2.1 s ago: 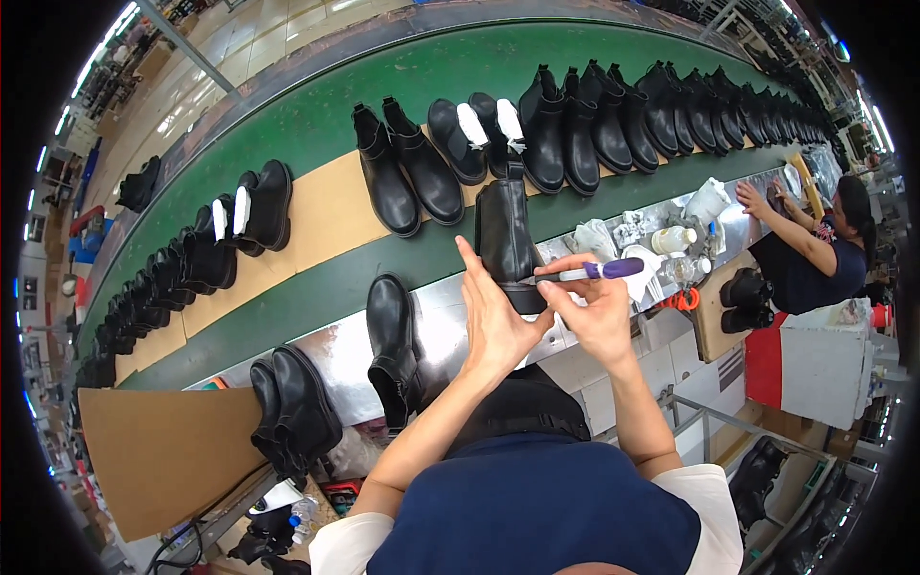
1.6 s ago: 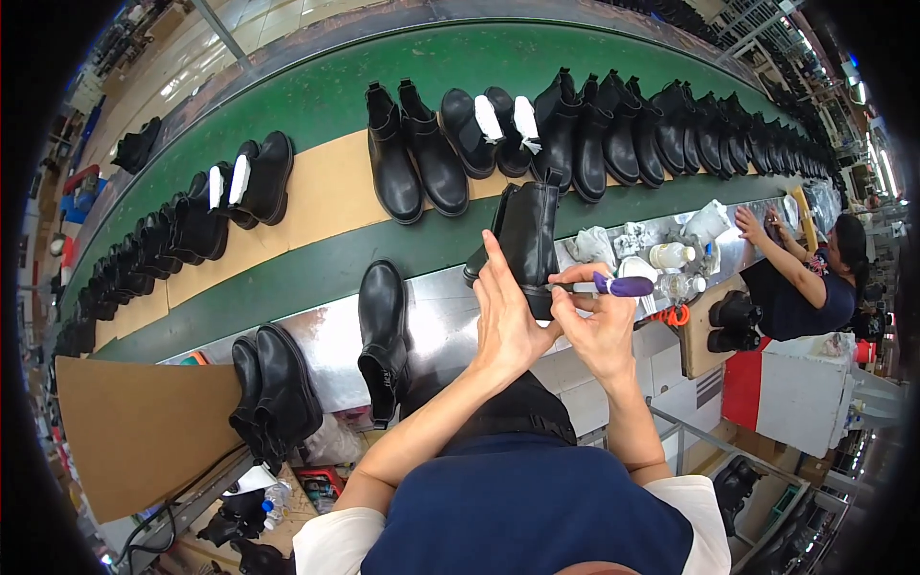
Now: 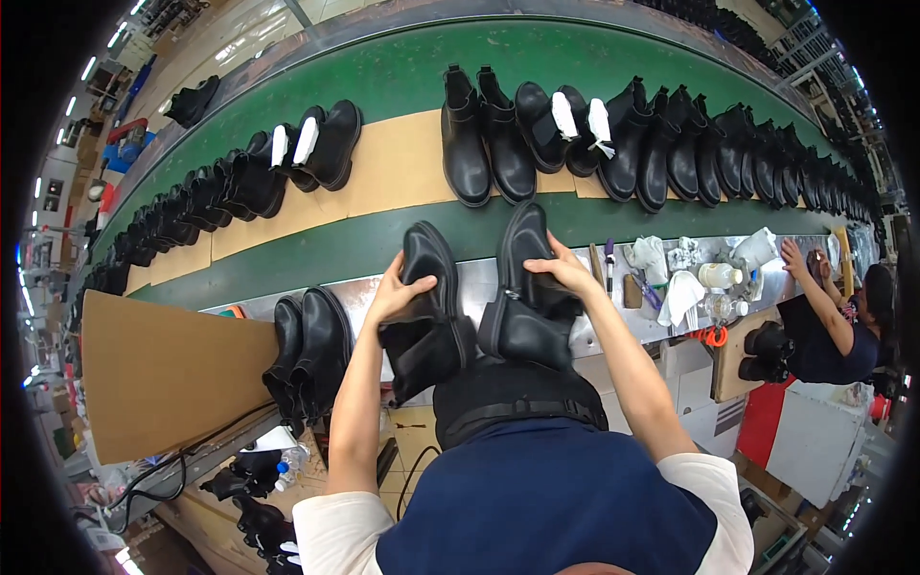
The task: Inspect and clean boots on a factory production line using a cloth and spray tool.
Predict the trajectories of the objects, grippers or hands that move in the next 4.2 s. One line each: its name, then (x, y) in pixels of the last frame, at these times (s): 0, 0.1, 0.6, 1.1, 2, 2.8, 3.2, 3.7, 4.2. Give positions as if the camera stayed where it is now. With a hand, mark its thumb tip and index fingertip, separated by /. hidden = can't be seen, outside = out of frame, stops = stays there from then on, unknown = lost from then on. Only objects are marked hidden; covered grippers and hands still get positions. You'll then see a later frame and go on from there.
black zippered ankle boot: (529, 290) (552, 297) (550, 301) (526, 296) (491, 203) (546, 240) (444, 242) (404, 114) (404, 113)
black zippered ankle boot: (427, 309) (425, 308) (450, 313) (424, 309) (434, 209) (393, 296) (395, 257) (357, 112) (366, 117)
left hand: (439, 283)/(418, 256) (414, 268)/(436, 251) (469, 248)/(492, 247) (403, 268)/(437, 275) (406, 246)/(426, 254) (415, 274)/(447, 242) (376, 253)/(387, 256) (381, 177)/(364, 169) (412, 166)/(351, 158)
right hand: (526, 268)/(536, 235) (551, 262)/(526, 249) (572, 255)/(509, 248) (518, 241)/(497, 260) (512, 203)/(505, 217) (530, 237)/(488, 230) (456, 218)/(468, 214) (439, 148)/(442, 116) (478, 159)/(484, 149)

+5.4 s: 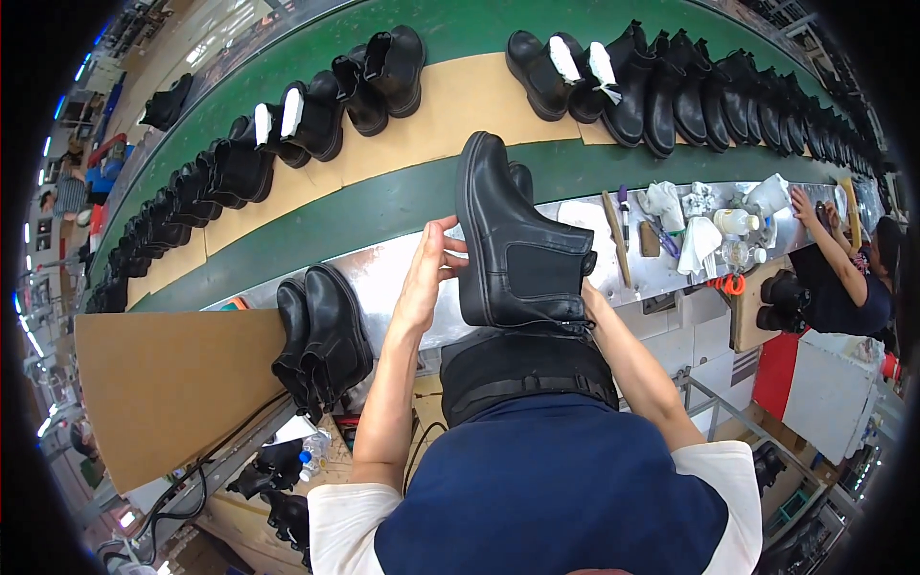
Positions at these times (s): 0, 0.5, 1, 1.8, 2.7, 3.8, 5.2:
black Chelsea boot with pull tab: (515, 241) (497, 240) (452, 246) (479, 237) (455, 167) (507, 200) (470, 202)
black Chelsea boot with pull tab: (519, 181) (519, 181) (551, 234) (552, 227) (513, 157) (529, 233) (529, 233)
white cloth: (557, 262) (557, 262) (557, 262) (557, 262) (557, 262) (574, 260) (675, 309)
left hand: (429, 226)/(457, 222) (454, 224)/(495, 222) (427, 243)/(459, 239) (468, 251)/(436, 203) (421, 197)/(466, 204) (500, 240)/(452, 192) (394, 234)/(399, 216)
right hand: (561, 238)/(527, 252) (581, 205)/(550, 214) (585, 214)/(543, 230) (579, 203)/(589, 197) (554, 169)/(532, 189) (579, 223)/(581, 218) (697, 290)/(708, 266)

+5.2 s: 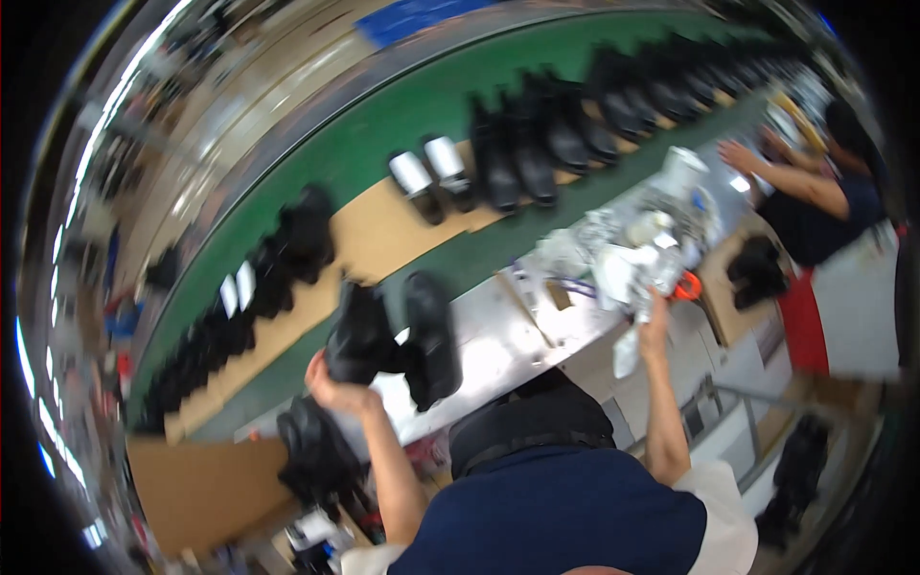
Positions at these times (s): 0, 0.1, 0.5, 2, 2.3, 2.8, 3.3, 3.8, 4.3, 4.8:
black Chelsea boot with pull tab: (359, 333) (363, 326) (364, 363) (358, 385) (359, 383) (385, 377) (391, 352) (374, 361) (338, 377) (328, 391)
white cloth: (628, 346) (636, 342) (527, 350) (385, 423) (386, 422) (423, 414) (591, 346) (639, 341) (626, 316) (419, 419)
left hand: (319, 368)/(322, 353) (324, 361)/(328, 348) (330, 379)/(333, 371) (349, 388)/(349, 378) (350, 385)/(350, 377) (371, 385)/(370, 379) (338, 384)/(345, 372) (327, 398)/(332, 386) (321, 413)/(317, 402) (358, 417)/(331, 411)
right hand: (648, 317)/(650, 289) (666, 297)/(667, 274) (521, 290)/(505, 238) (385, 380)/(364, 360) (388, 379)/(362, 362) (409, 382)/(378, 360) (631, 282)/(615, 263) (658, 314)/(655, 277) (630, 241)/(623, 219) (374, 399)/(371, 369)

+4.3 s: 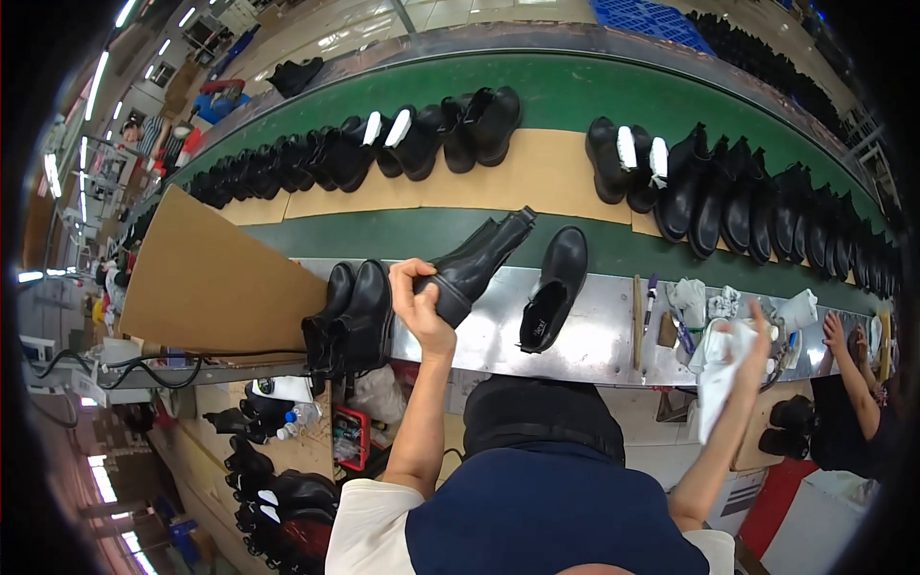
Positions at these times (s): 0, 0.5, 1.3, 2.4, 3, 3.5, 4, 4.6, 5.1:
black Chelsea boot with pull tab: (474, 266) (448, 273) (483, 262) (498, 268) (503, 272) (503, 269) (488, 254) (503, 252) (487, 254)
white cloth: (717, 377) (556, 363) (544, 336) (559, 340) (566, 337) (545, 336) (587, 329) stops
white cloth: (715, 344) (715, 344) (715, 344) (715, 344) (715, 344) (715, 344) (715, 344) (713, 364) (730, 367)
left hand: (431, 289)/(429, 276) (463, 317)/(438, 294) (450, 269)/(441, 258) (476, 266)/(468, 264) (480, 266)/(474, 266) (473, 260)/(473, 261) (423, 244)/(432, 238) (445, 229)/(453, 225) (427, 236)/(438, 230)
right hand: (754, 322)/(752, 302) (492, 309)/(504, 280) (489, 278)/(492, 250) (516, 274)/(517, 257) (522, 276)/(519, 258) (516, 271)/(515, 253) (634, 295)/(649, 284) (725, 358)/(722, 354) (750, 353)/(751, 348)

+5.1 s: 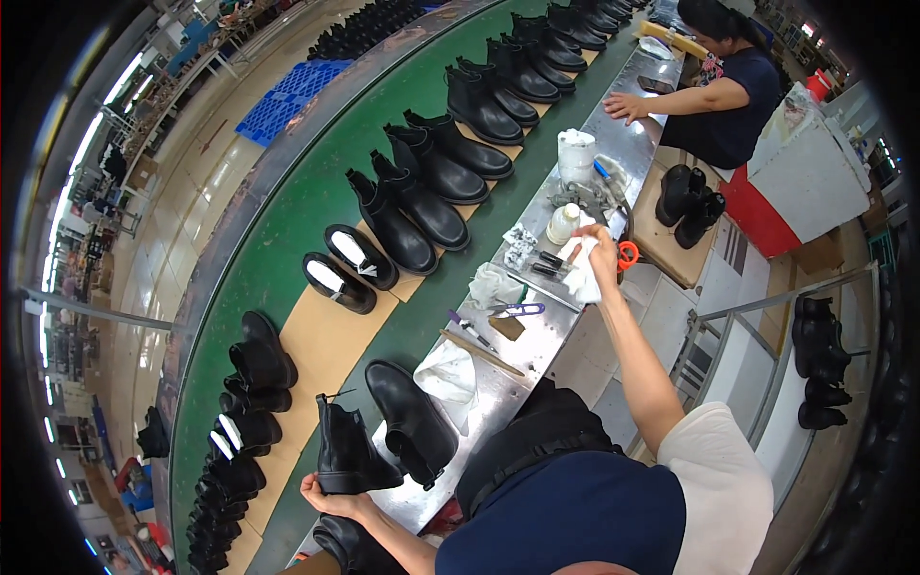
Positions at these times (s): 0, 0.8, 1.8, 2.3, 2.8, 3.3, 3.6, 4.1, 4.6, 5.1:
black Chelsea boot with pull tab: (349, 451) (369, 513) (366, 336) (371, 330) (379, 333) (383, 340) (392, 342) (395, 346) (340, 339) (318, 371)
white cloth: (581, 270) (578, 233) (448, 385) (448, 387) (451, 387) (451, 389) (450, 390) (454, 396) (539, 291) (456, 386)
left hand: (311, 488)/(311, 478) (334, 542)/(354, 525) (339, 386)/(361, 354) (342, 387)/(358, 360) (341, 389)/(369, 358) (353, 393)/(371, 364) (350, 390)/(377, 365) (355, 395)/(383, 368) (326, 397)/(348, 368) (315, 421)/(332, 393)
right hand: (579, 243)/(575, 238) (576, 220)/(573, 203) (413, 368)/(403, 342) (421, 363)/(415, 337) (416, 376)/(411, 348) (424, 362)/(420, 344) (421, 365)/(414, 348) (425, 376)/(418, 350) (553, 260)/(532, 233) (416, 370)/(401, 339)

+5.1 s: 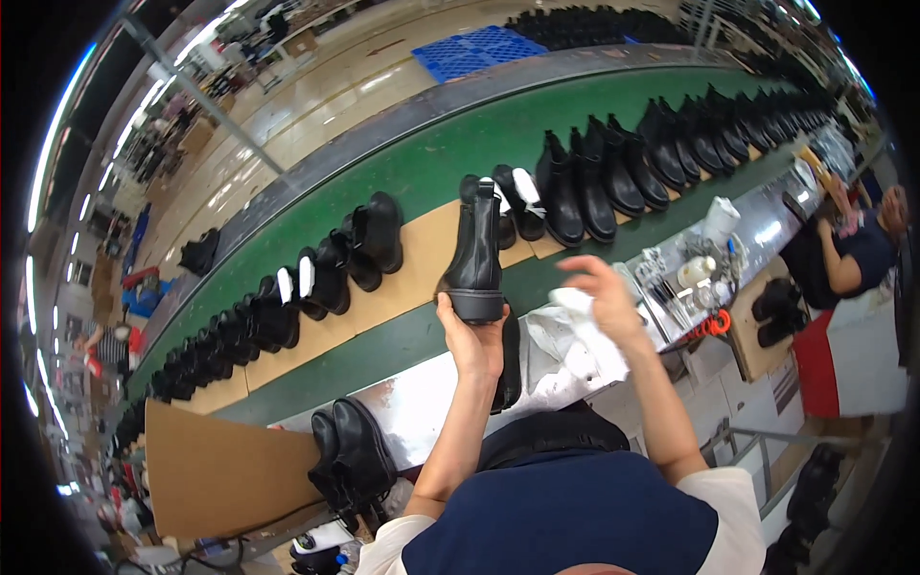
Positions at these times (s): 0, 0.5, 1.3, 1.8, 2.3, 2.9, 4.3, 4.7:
black Chelsea boot with pull tab: (476, 254) (498, 264) (521, 247) (535, 254) (542, 260) (554, 262) (508, 224) (626, 253)
white cloth: (589, 328) (681, 285) (699, 273) (604, 307) (597, 317) (598, 309) (654, 299) (654, 299)
left hand: (443, 294)/(472, 281) (449, 300)/(481, 291) (484, 277)/(514, 272) (494, 279)/(519, 273) (500, 283)/(523, 281) (507, 281)/(531, 281) (485, 280)/(514, 257) (537, 267)/(522, 232)
right hand: (569, 296)/(568, 267) (692, 281)/(698, 276) (705, 259)/(702, 250) (564, 287)/(570, 265) (563, 283)/(578, 270) (591, 270)/(583, 260) (496, 300)/(551, 240) (656, 297)/(659, 261)

